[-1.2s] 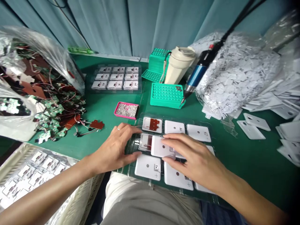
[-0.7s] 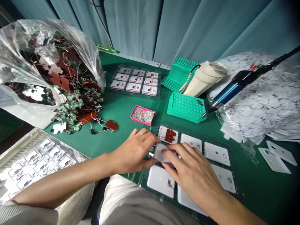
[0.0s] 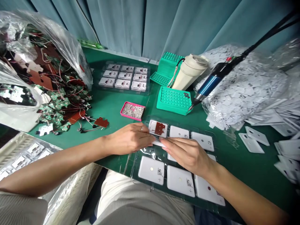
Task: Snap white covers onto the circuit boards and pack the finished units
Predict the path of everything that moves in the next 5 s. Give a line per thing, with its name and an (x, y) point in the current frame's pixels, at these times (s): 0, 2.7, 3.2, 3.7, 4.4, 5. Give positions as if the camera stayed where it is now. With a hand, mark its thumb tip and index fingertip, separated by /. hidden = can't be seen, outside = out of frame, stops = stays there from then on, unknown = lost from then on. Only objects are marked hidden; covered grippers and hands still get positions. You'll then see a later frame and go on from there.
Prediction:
white plastic cover: (157, 142) (155, 149) stops
white plastic cover: (251, 143) hidden hidden (196, 132) (155, 127) (161, 127)
left hand: (153, 145)/(153, 143) (165, 132)/(158, 139) (162, 133)/(160, 141) (145, 125)/(157, 115) (144, 127)/(151, 119) (153, 125)/(156, 127)

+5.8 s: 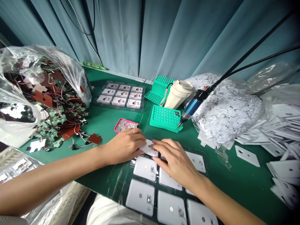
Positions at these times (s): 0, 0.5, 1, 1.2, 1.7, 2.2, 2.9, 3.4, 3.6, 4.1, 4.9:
left hand: (145, 151)/(148, 145) (144, 147)/(148, 141) (145, 147)/(146, 146) (144, 143)/(147, 133) (150, 127)/(149, 123) (167, 113)/(164, 115) (171, 111)/(169, 113) (180, 124)/(174, 126) (188, 145)/(185, 147) (200, 164)/(197, 167) (199, 163)/(195, 166)
right hand: (155, 156)/(151, 149) (153, 150)/(150, 145) (153, 145)/(154, 147) (166, 140)/(162, 138) (182, 135)/(173, 126) (195, 134)/(188, 131) (221, 130)/(224, 126) (213, 141)/(216, 136) (220, 153)/(220, 151) (241, 176)/(237, 179) (247, 184)/(242, 186)

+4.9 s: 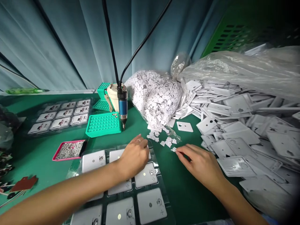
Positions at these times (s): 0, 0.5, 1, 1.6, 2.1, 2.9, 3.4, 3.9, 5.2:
white digital timer unit: hidden (143, 153) (145, 153) (148, 173) (147, 174) (144, 170) (143, 177) (144, 192) (152, 185)
small white battery cap: (174, 149) (173, 160) (166, 159) (158, 165) (155, 169) (152, 167) (153, 175) (154, 187) hidden
left hand: (146, 153)/(144, 157) (142, 160)/(145, 149) (143, 161)/(150, 142) (147, 179)/(155, 157) (144, 179)/(154, 156) (142, 175)/(152, 154) (140, 182)/(153, 157) (138, 197)/(160, 171) (145, 185)/(146, 183)
right hand: (179, 152)/(178, 155) (173, 160)/(174, 162) (168, 159)/(169, 160) (155, 168)/(154, 159) (152, 167)/(158, 180) (149, 166)/(159, 178) (149, 175)/(154, 179) (151, 189)/(155, 188) (161, 180)/(161, 180)

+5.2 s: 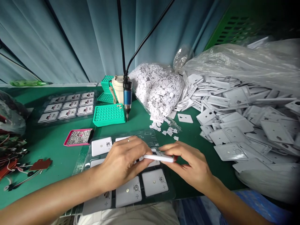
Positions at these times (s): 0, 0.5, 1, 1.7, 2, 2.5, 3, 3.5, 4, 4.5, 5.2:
white digital timer unit: (158, 157) (161, 154) hidden hidden hidden hidden (198, 159) stops
white digital timer unit: hidden hidden (150, 158) (150, 158) (150, 158) (151, 158) (154, 156) (155, 160) (156, 162) (155, 168) (199, 150)
small white battery cap: hidden hidden hidden (173, 147) (175, 149) (179, 151) (166, 156) (161, 157) hidden hidden hidden
left hand: (152, 159)/(153, 158) (150, 164)/(150, 154) (117, 109)/(117, 110) (145, 140)/(144, 142) (155, 157)/(154, 161) (150, 166)/(153, 152) (150, 164)/(157, 144) (151, 167)/(160, 149) (153, 169)/(162, 152) (153, 165)/(156, 168) (128, 129)/(128, 125)
right hand: (164, 158)/(165, 157) (176, 162)/(174, 168) unknown

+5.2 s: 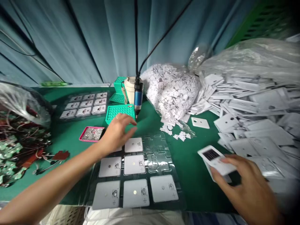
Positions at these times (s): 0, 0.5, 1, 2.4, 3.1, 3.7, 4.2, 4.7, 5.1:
white digital timer unit: (217, 160) hidden hidden (220, 170) stops
white digital timer unit: (164, 188) (164, 188) (164, 188) (172, 188) (166, 199) (161, 217) outside outside outside
small white battery cap: hidden hidden (185, 153) (180, 188) hidden hidden hidden hidden hidden
left hand: (138, 129)/(138, 125) (129, 105)/(128, 109) (161, 174)/(163, 178) (166, 197)/(176, 174) (162, 209)/(177, 187) (152, 193)/(157, 183) (136, 187)/(143, 175) (119, 216)/(128, 206) outside
right hand: (211, 170)/(217, 162) (199, 147)/(195, 145) (189, 154)/(187, 154) (183, 188)/(183, 190) (168, 197)/(178, 201) (176, 201)/(175, 190) outside unknown

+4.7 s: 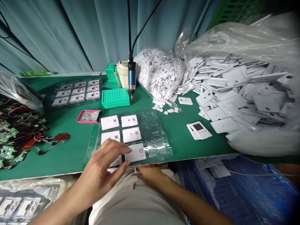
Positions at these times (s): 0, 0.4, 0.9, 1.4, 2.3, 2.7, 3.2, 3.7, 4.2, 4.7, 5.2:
white digital timer unit: (164, 166) (167, 171) (209, 133) (201, 128) stops
white digital timer unit: (135, 153) (135, 153) (135, 153) (135, 153) (135, 153) (135, 153) (135, 153) (135, 153) (135, 153) (138, 152) (142, 144)
small white battery cap: hidden hidden hidden hidden (166, 124) (166, 124) (167, 124) (167, 125) (167, 130) (161, 146) (150, 141)
left hand: (127, 161)/(133, 153) (163, 179)/(163, 173) (145, 140)/(146, 130) (125, 88)/(125, 90) (140, 150)/(142, 156) (140, 160)/(144, 154) (141, 145)/(138, 152) (138, 156)/(144, 151) (136, 155)/(143, 152) (134, 158)/(141, 142) (140, 153)/(145, 131)

